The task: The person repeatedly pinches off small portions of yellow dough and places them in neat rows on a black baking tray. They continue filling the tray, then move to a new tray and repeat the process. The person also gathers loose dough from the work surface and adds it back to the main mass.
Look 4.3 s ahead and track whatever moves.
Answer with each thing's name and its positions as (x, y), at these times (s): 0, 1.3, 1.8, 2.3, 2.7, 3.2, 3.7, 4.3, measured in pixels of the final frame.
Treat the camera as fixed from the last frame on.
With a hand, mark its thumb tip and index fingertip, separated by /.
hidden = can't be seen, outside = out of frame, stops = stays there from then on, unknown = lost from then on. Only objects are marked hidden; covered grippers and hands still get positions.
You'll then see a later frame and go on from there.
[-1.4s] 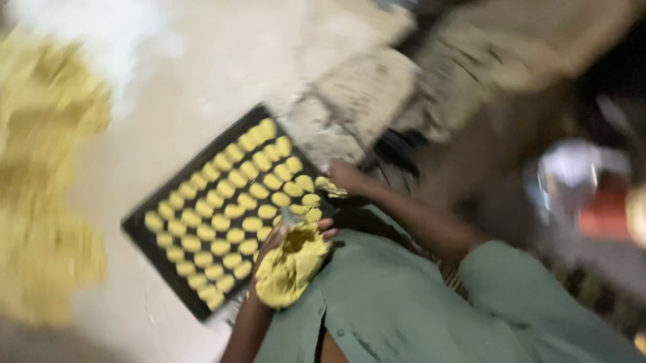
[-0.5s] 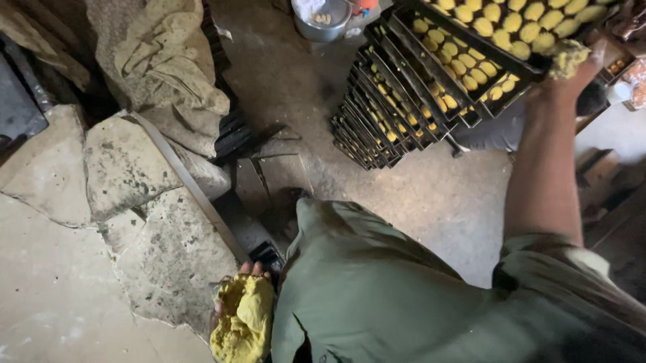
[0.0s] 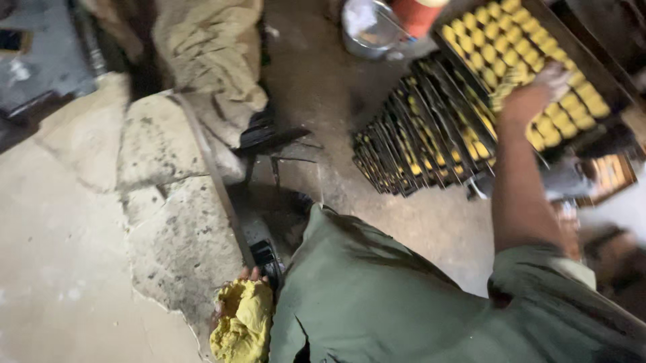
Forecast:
black baking tray: hidden outside outside outside (159, 279) (200, 267) (172, 301) (172, 301)
lump of yellow dough: (242, 321) outside outside outside outside (288, 334) (231, 327) (230, 320)
small metal piping nozzle: hidden hidden hidden outside outside (258, 359) hidden hidden
left hand: (217, 293)/(246, 268) outside outside outside outside outside/(251, 325) (204, 340)/(196, 320) (194, 337)/(198, 315)
right hand: (512, 89)/(519, 84) outside unknown

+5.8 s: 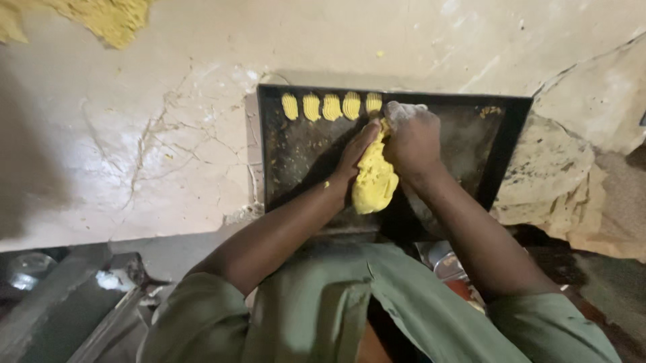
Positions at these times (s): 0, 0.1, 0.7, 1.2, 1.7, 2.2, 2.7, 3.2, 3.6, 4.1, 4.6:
lump of yellow dough: (374, 176) (373, 179) (408, 163) (416, 181) (429, 173) (454, 161) (419, 173) (420, 196) (454, 219) (321, 187) (319, 184)
small metal piping nozzle: hidden hidden hidden hidden hidden hidden (440, 123) (441, 147) (467, 153) hidden hidden
left hand: (374, 124)/(389, 129) (380, 124)/(393, 128) (405, 119)/(419, 125) (418, 126)/(429, 131) (442, 128)/(451, 136) (466, 117)/(478, 132) (435, 135)/(445, 138) (437, 146)/(457, 150) (457, 181)/(474, 137) (311, 149)/(326, 144) (312, 141)/(335, 137)
right hand: (393, 122)/(397, 114) (392, 137)/(397, 127) (426, 123)/(429, 118) (448, 129)/(451, 121) (464, 155)/(460, 138) (483, 133)/(490, 134) (475, 174)/(470, 150) (503, 185)/(503, 131) (496, 182)/(467, 141) (336, 153)/(325, 143) (331, 153)/(333, 145)

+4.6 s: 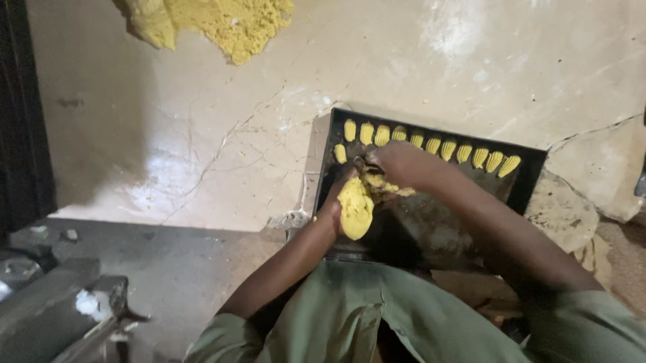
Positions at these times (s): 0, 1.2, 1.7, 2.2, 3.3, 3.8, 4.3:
lump of yellow dough: (355, 207) (397, 208) (419, 216) (424, 227) (459, 232) (459, 233) (431, 218)
left hand: (354, 169)/(373, 170) (404, 163)/(415, 172) (414, 176)/(428, 179) (425, 184)/(435, 190) (462, 194)/(476, 204) (467, 200)/(480, 209) (430, 181)/(443, 183)
right hand: (371, 180)/(374, 173) (413, 182)/(418, 175) (437, 181)/(436, 175) (446, 192)/(446, 185) (488, 199)/(492, 199) (486, 208)/(493, 207) (455, 233)/(471, 192)

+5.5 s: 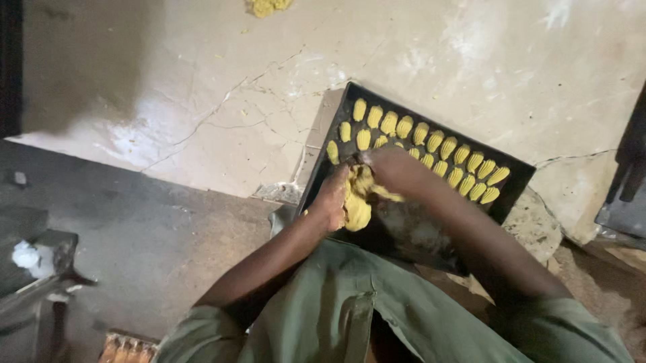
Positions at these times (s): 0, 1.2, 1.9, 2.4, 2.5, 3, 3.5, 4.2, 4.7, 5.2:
lump of yellow dough: (355, 204) (395, 219) (407, 233) (422, 226) (427, 234) (431, 251) (433, 256) (435, 215) (449, 230) (396, 229)
small metal piping nozzle: hidden hidden hidden hidden hidden hidden hidden (438, 185) (430, 190) (419, 197)
left hand: (351, 165)/(367, 173) (387, 181)/(404, 188) (406, 193)/(417, 198) (421, 196)/(431, 205) (421, 195)/(430, 203) (433, 210)/(442, 221) (445, 219)/(453, 237) (434, 194)/(441, 189) (443, 191)/(453, 193) (425, 212)/(425, 193)
right hand: (366, 174)/(360, 169) (404, 190)/(400, 186) (420, 205)/(417, 203) (436, 212)/(435, 207) (444, 207)/(445, 202) (451, 220)/(456, 217) (458, 235)/(461, 234) (477, 257)/(489, 211) (476, 262)/(498, 229) (420, 207)/(425, 158)

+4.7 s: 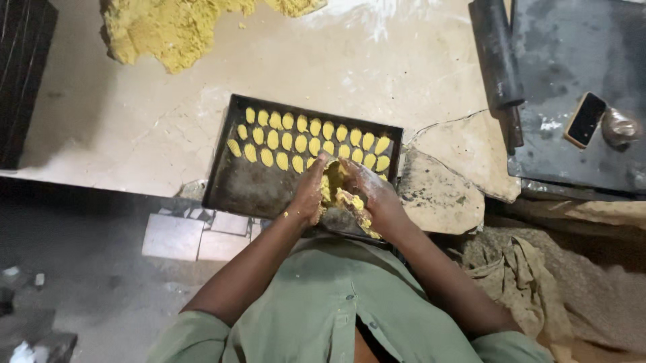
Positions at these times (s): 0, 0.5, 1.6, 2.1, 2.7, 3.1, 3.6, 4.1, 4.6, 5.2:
black baking tray: (303, 167) (303, 167) (303, 167) (303, 167) (298, 164) (298, 167) (281, 158) stops
lump of yellow dough: (330, 184) (290, 195) (268, 188) (309, 186) (361, 177) (308, 201) (260, 168) (252, 196) (272, 206) (289, 201)
small metal piping nozzle: (326, 169) (298, 162) (282, 160) (301, 150) (349, 156) (295, 174) (241, 147) (241, 169) (256, 184) (274, 179)
left hand: (321, 156)/(342, 165) (295, 165)/(312, 165) (276, 150)/(301, 171) (295, 150)/(312, 164) (353, 161)/(361, 169) (303, 172)/(308, 176) (246, 146)/(258, 147) (241, 170)/(257, 173) (256, 183)/(275, 183) (278, 181)/(294, 181)
right hand: (349, 197)/(349, 160) (322, 185)/(306, 139) (275, 179)/(299, 100) (319, 149)/(323, 139) (372, 124)/(381, 120) (378, 154)/(397, 135) (270, 177)/(264, 148) (239, 171)/(241, 167) (261, 177)/(263, 171) (288, 189)/(283, 182)

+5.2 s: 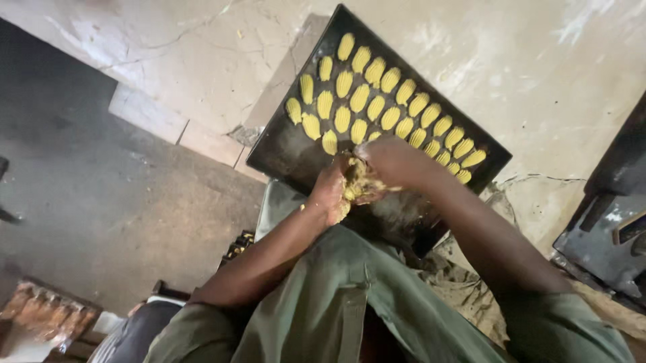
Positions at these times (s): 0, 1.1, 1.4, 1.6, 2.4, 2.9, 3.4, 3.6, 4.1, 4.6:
lump of yellow dough: (352, 184) (384, 232) (392, 237) (401, 226) (398, 254) (420, 194) (405, 195) (390, 172) (379, 179) hidden
small metal piping nozzle: (345, 148) hidden hidden hidden hidden (418, 163) (425, 176) (406, 149) (393, 153) (366, 183)
left hand: (351, 154)/(367, 162) (386, 192)/(403, 197) (391, 191)/(405, 201) (398, 196)/(409, 204) (405, 217)/(421, 227) (425, 176)/(420, 174) (424, 174)/(430, 174) (401, 143)/(409, 152) (393, 152)/(400, 165) (371, 213)/(372, 182)
right hand: (357, 169)/(354, 157) (393, 199)/(394, 190) (403, 196)/(405, 191) (407, 220)/(406, 206) (412, 218)/(416, 218) (440, 258)/(462, 197) (408, 225)/(446, 188) (395, 216)/(426, 174) (389, 209)/(432, 175) (398, 224)/(444, 203)

